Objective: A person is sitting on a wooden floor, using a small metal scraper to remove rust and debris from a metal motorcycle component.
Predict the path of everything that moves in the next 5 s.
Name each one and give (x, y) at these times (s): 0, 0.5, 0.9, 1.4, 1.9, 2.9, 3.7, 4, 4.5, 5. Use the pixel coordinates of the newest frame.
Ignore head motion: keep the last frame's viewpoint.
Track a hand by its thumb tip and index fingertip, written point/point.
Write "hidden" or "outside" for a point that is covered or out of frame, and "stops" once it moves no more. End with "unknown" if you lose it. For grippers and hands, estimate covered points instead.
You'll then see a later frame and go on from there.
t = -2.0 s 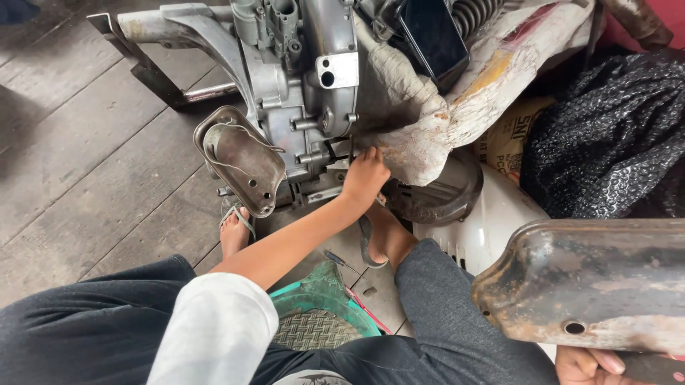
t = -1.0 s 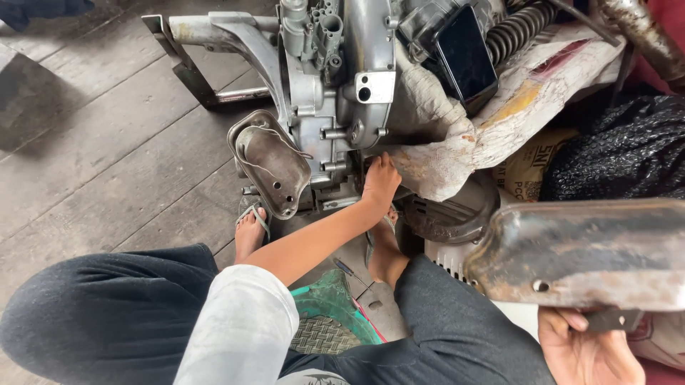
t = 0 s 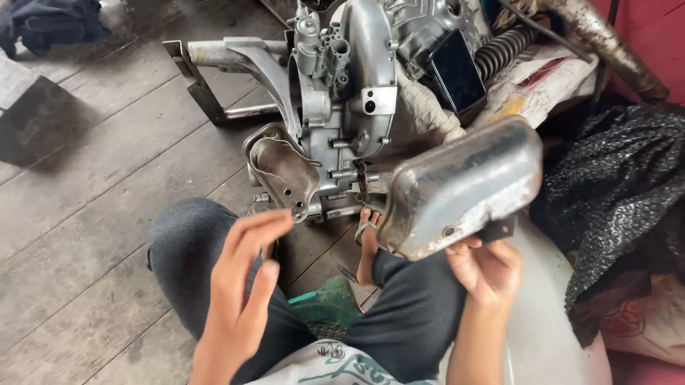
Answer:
rusty metal cover: (460, 187) (414, 226) (387, 267) (400, 303) (399, 277) (365, 247) (371, 245) (367, 245) (367, 242) (366, 235)
small flat metal scraper: (497, 229) (459, 265) (431, 321) (438, 362) (427, 330) (405, 272) (400, 279) (393, 277) (391, 291) (393, 285)
left hand: (281, 263)/(295, 223) (341, 238)/(366, 193) (321, 305)/(342, 229) (330, 357)/(358, 268) (345, 316)/(362, 231) (359, 291)/(341, 233) (368, 293)/(340, 239) (362, 287)/(336, 238) stops
right hand: (491, 241)/(480, 210) (461, 273)/(446, 252) (440, 320)/(434, 302) (444, 362)/(436, 316) (441, 343)/(440, 298) (411, 273)/(417, 265) (405, 284)/(414, 286) (397, 284)/(406, 283) (395, 292)/(404, 297) (397, 289)/(406, 291)

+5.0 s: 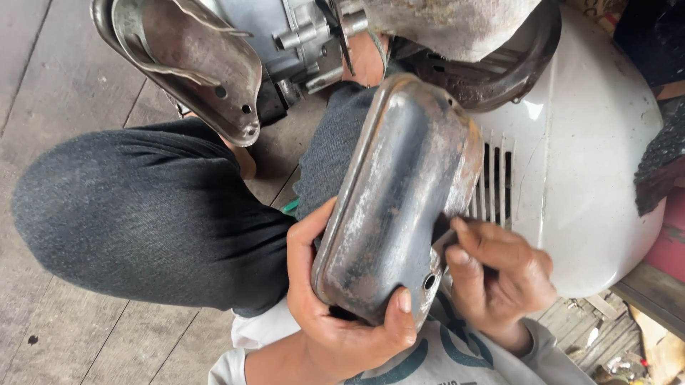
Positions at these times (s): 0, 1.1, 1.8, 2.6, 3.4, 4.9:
rusty metal cover: (396, 198) (395, 205) (399, 205) (401, 208) (402, 214) (388, 208)
small flat metal scraper: (445, 240) (442, 247) (443, 239) (444, 249) (451, 256) (448, 231)
left hand: (404, 294)/(337, 208) (406, 296)/(342, 208) (407, 293)/(347, 203) (409, 293)/(349, 202) (414, 307)/(356, 214) (405, 296)/(345, 204)
right hand: (454, 246)/(469, 248) (450, 252)/(464, 254) (450, 247)/(464, 253) (452, 251)/(468, 261) (456, 263)/(472, 262) (456, 235)/(471, 232)

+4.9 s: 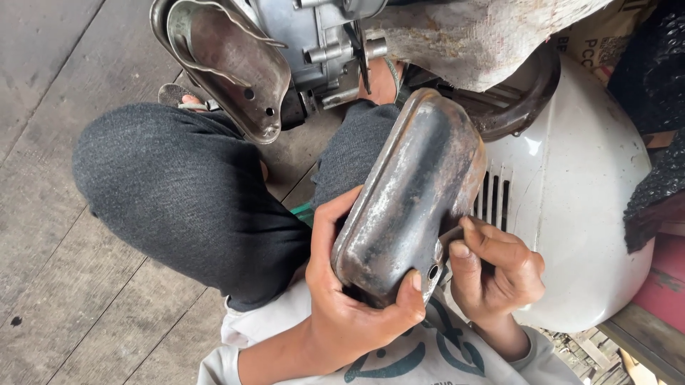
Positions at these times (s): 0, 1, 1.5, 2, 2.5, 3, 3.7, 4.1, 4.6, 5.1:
small flat metal scraper: (452, 235) (446, 247) (444, 248) (439, 246) (439, 242) (439, 251) (435, 254) (432, 253) (433, 244) (433, 253)
left hand: (417, 279)/(370, 193) (417, 280)/(372, 194) (417, 278)/(369, 194) (414, 276)/(368, 193) (412, 274)/(366, 189) (410, 277)/(368, 192) (405, 278)/(367, 190) stops
right hand: (459, 239)/(473, 237) (454, 249)/(464, 252) (451, 251)/(460, 254) (447, 247)/(455, 249) (444, 240)/(457, 248) (444, 251)/(452, 256) (440, 254)/(447, 255) (436, 255)/(441, 253) (439, 243)/(449, 255) (434, 254)/(442, 256)

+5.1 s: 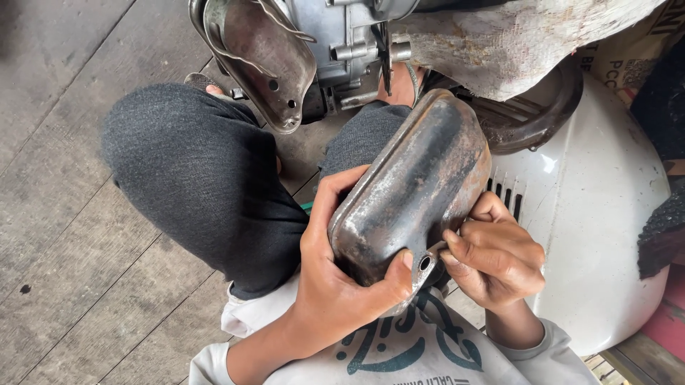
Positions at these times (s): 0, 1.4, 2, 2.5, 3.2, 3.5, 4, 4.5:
rusty metal cover: (410, 194) (400, 187) (400, 188) (397, 188) (395, 190) stops
small flat metal scraper: (438, 248) (440, 228) (436, 238) (441, 227) (433, 241) (436, 231) (436, 234) (431, 240)
left hand: (407, 262)/(375, 177) (404, 257)/(370, 174) (404, 259)/(371, 174) (401, 256)/(368, 172) (397, 260)/(366, 173) stops
right hand: (439, 249)/(447, 252) (445, 231)/(454, 236) (442, 236)/(447, 244) (443, 233)/(451, 235) (440, 238)/(444, 244) (442, 234)/(449, 241) (442, 234)/(452, 236) (441, 239)/(446, 244)

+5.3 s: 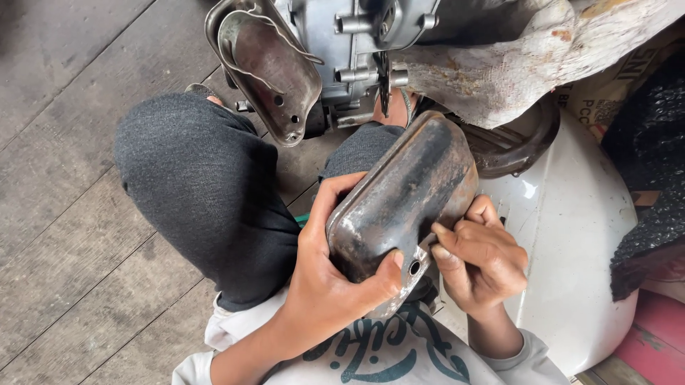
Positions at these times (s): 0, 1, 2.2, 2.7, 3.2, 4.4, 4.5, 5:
rusty metal cover: (401, 205) (399, 202) (399, 205) (398, 210) (402, 219) (413, 219) (413, 219) (427, 220)
small flat metal scraper: (428, 241) (428, 237) (425, 254) (429, 250) (445, 266) (541, 222) stops
left hand: (399, 265)/(376, 185) (395, 262)/(373, 181) (396, 266)/(373, 184) (393, 268)/(371, 186) (384, 277)/(372, 190) (382, 280)/(366, 197) (380, 280)/(367, 196) (399, 282)/(380, 196)
right hand: (435, 242)/(438, 247) (432, 238)/(436, 248) (432, 254)/(436, 257) (433, 253)/(436, 255) (456, 268)/(464, 257) (558, 216)/(556, 193) stops

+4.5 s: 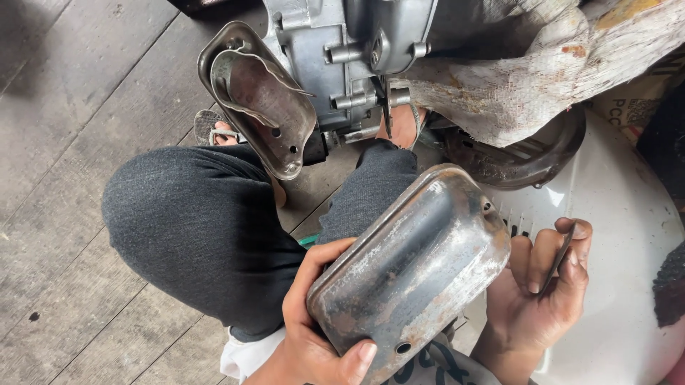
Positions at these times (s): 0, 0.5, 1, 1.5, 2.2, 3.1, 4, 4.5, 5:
rusty metal cover: (408, 272) (422, 273) (438, 271) (411, 261) (390, 252) (390, 256) (394, 255) (395, 271) (385, 273)
small flat metal scraper: (557, 260) (561, 259) (560, 275) (458, 299) (465, 278) (453, 287) (465, 268) (463, 238) (460, 226)
left hand: (372, 345)/(360, 244) (392, 348)/(373, 244) (410, 344)/(387, 247) (383, 332)/(365, 236) (377, 323)/(361, 228) (375, 322)/(359, 227) (375, 320)/(360, 227) (387, 342)/(350, 247) (382, 353)/(335, 252)
right hand: (575, 254)/(572, 227) (577, 254)/(576, 226) (581, 262)/(575, 246) (472, 305)/(487, 298) (470, 295)/(482, 291) (469, 295)/(477, 295) (477, 279)/(483, 276) (464, 241)/(481, 228) (465, 229)/(470, 211)

